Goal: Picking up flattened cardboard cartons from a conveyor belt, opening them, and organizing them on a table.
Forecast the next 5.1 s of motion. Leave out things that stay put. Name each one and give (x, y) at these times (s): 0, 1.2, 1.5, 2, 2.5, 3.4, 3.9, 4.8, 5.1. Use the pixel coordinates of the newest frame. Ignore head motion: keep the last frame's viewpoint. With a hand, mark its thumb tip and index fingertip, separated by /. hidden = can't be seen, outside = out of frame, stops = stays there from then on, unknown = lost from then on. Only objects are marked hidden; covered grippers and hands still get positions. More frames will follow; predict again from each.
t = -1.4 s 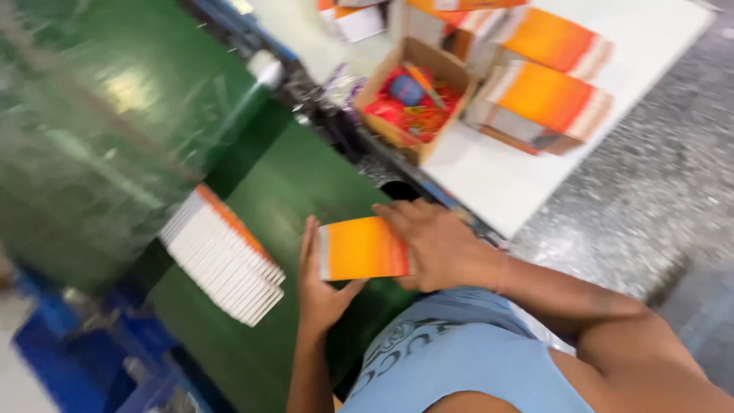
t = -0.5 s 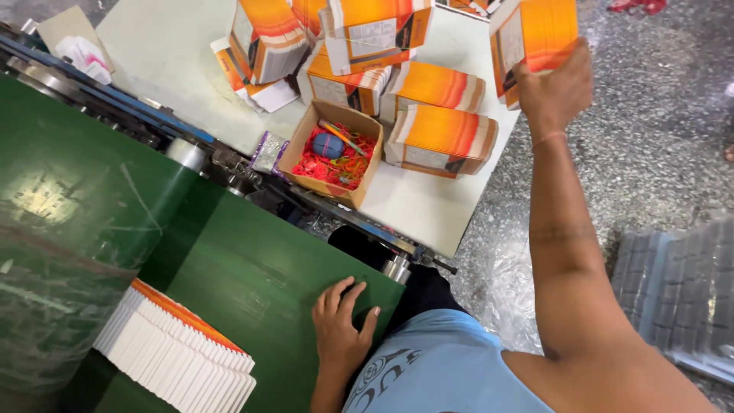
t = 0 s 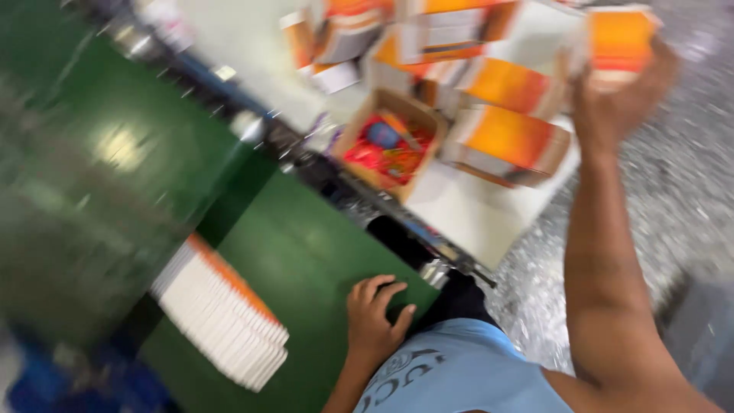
orange and white flattened carton bundle: (221, 314) (181, 336) (165, 340) (169, 340) stops
left hand: (412, 308)/(402, 285) (186, 328)/(165, 338) (157, 334)/(136, 330) (160, 335)/(143, 327) (170, 345)/(155, 336) (173, 352)/(155, 342) (179, 350)/(159, 340) (183, 353)/(164, 343) (190, 354)/(170, 343)
right hand: (588, 60)/(655, 40) (190, 312)/(187, 275) (170, 305)/(168, 283) (173, 311)/(174, 289) (185, 315)/(186, 290) (192, 317)/(192, 295) (193, 320)/(194, 296) (195, 324)/(196, 300) (203, 321)/(203, 297)

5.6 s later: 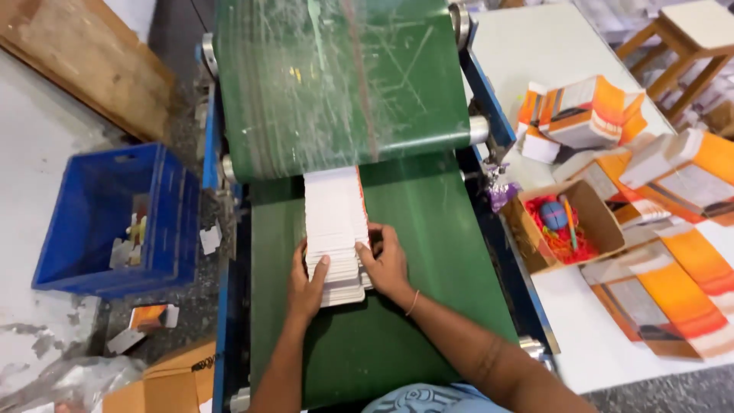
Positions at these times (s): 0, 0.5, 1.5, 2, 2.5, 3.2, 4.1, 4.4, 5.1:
orange and white flattened carton bundle: (336, 236) (337, 235) (338, 238) (335, 241) (335, 240) (339, 273) (431, 199) (431, 192) (449, 260)
left hand: (325, 260)/(307, 242) (327, 261)/(311, 244) (329, 270)/(311, 252) (326, 276)/(308, 258) (320, 252)/(308, 239) (329, 280)/(312, 255) (433, 254)/(414, 181) (443, 253)/(405, 177) (432, 263)/(423, 245)
right hand: (358, 245)/(370, 228) (360, 248)/(373, 232) (363, 258)/(375, 241) (360, 264)/(372, 246) (347, 236)/(357, 193) (341, 269)/(345, 230) (429, 246)/(435, 183) (428, 225)/(445, 159) (479, 274)/(473, 225)

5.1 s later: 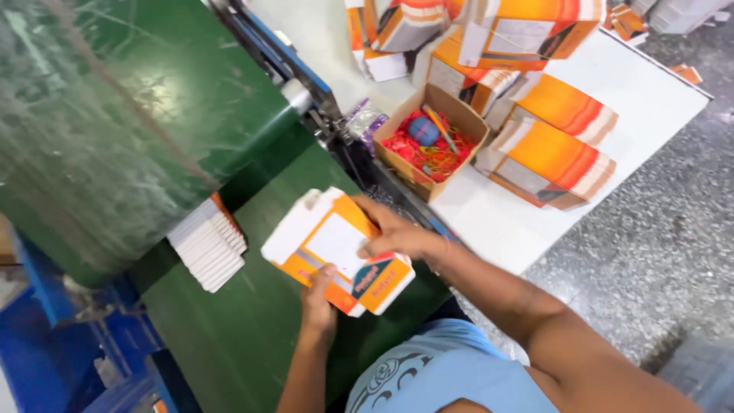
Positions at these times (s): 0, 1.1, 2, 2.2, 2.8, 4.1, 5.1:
orange and white flattened carton bundle: (338, 252) (460, 270) (443, 284) (441, 273) (450, 261) (500, 214) (504, 216)
banded orange carton stack: (545, 163) (545, 163) (545, 163) (545, 163) (545, 163) (545, 163) (529, 136)
left hand: (327, 263)/(319, 241) (426, 165)/(425, 162) (382, 238)/(403, 237) (336, 256)/(361, 199) (404, 269)/(394, 261) (415, 271)/(409, 269) (417, 280)/(413, 277)
right hand: (362, 260)/(339, 207) (494, 273)/(461, 249) (483, 284)/(438, 257) (479, 284)/(441, 225) (466, 265)/(441, 226) (490, 235)/(528, 191) (530, 166)/(568, 116)

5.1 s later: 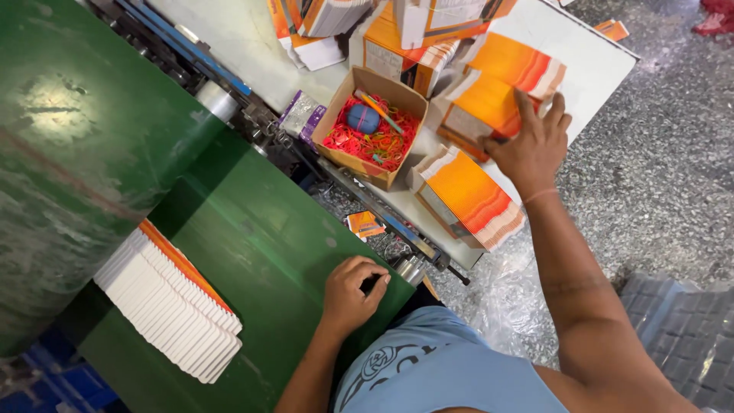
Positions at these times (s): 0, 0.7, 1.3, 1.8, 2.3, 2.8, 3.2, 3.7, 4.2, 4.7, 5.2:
orange and white flattened carton bundle: (466, 197) (466, 197) (461, 180) (505, 118) (503, 141) stops
orange and white flattened carton bundle: (170, 302) (170, 302) (170, 302) (170, 302) (170, 302) (170, 302) (140, 366) (110, 337) (102, 347) (126, 349) (124, 358)
banded orange carton stack: (482, 115) (509, 61) (509, 50) stops
left hand: (387, 276)/(383, 274) (393, 287)/(389, 283) (398, 297)/(394, 291) (403, 302)/(400, 297) (399, 305)/(399, 296) (210, 393)/(184, 392) (207, 365)/(192, 353) (131, 316)/(125, 303) (126, 327)/(114, 312) (128, 340)/(120, 315) (126, 350)/(119, 321)
right hand: (484, 144)/(516, 90) (513, 90)/(556, 33) (454, 224)/(463, 180) (486, 169)/(479, 139) (418, 201)/(420, 174) (282, 356)/(261, 318) (216, 350)/(221, 301) (140, 321)/(116, 279) (140, 330)/(114, 290) (150, 336)/(127, 297) (154, 342)/(127, 303)

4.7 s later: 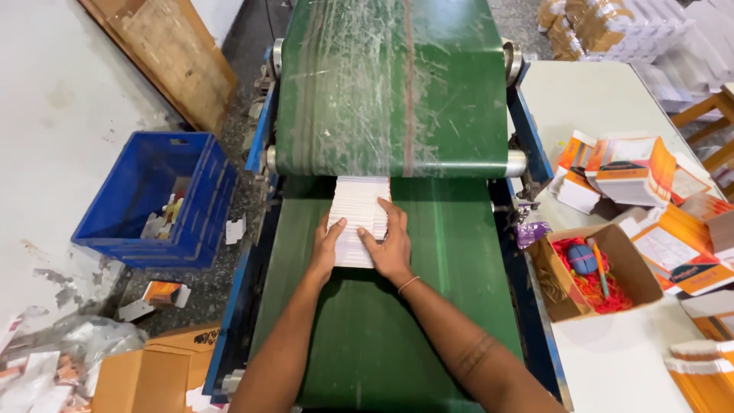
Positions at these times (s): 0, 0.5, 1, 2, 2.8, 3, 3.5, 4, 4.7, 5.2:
orange and white flattened carton bundle: (359, 221) (356, 224) (359, 222) (360, 226) (362, 215) (362, 216) (362, 217) (363, 217) (360, 219) (360, 238)
left hand: (343, 220)/(343, 206) (340, 223)/(341, 207) (343, 227)/(342, 209) (343, 239)/(339, 220) (347, 217)/(338, 203) (346, 221)/(337, 204) (345, 226)/(336, 208) (346, 229)/(337, 211) (347, 234)/(336, 215) (348, 240)/(335, 219)
right hand: (360, 231)/(381, 200) (358, 236)/(379, 203) (358, 242)/(378, 210) (362, 247)/(381, 214) (361, 229)/(380, 199) (360, 229)/(381, 201) (359, 235)/(379, 205) (359, 238)/(379, 208) (366, 224)/(395, 177) (353, 225)/(364, 192)

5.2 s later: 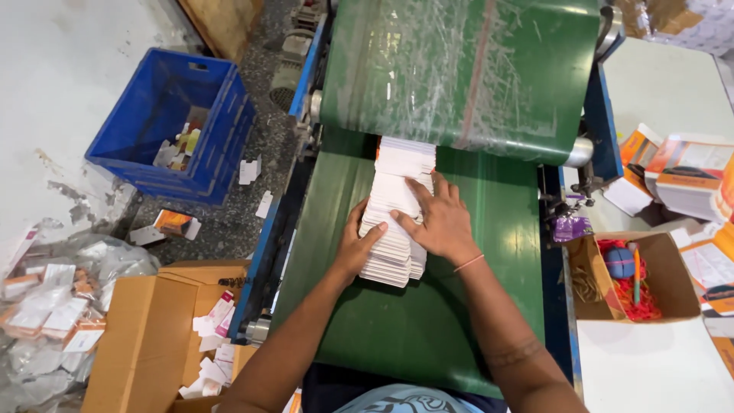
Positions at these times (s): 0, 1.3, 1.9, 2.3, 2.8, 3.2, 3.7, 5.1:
orange and white flattened carton bundle: (396, 224) (489, 194) (505, 213) (469, 244) (476, 203) (457, 196) (462, 201) (440, 298)
left hand: (384, 226)/(371, 198) (470, 255)/(475, 175) (490, 278)/(480, 207) (461, 234)/(461, 214) (643, 285)/(659, 271) (591, 288)/(590, 285) (635, 279)/(642, 280) (414, 297)/(412, 269)
right hand: (395, 213)/(411, 177) (478, 245)/(501, 185) (499, 229)/(546, 200) (489, 262)/(488, 223) (489, 211)/(474, 189) (470, 208)/(452, 196) (475, 210)/(455, 202) (470, 304)/(430, 279)

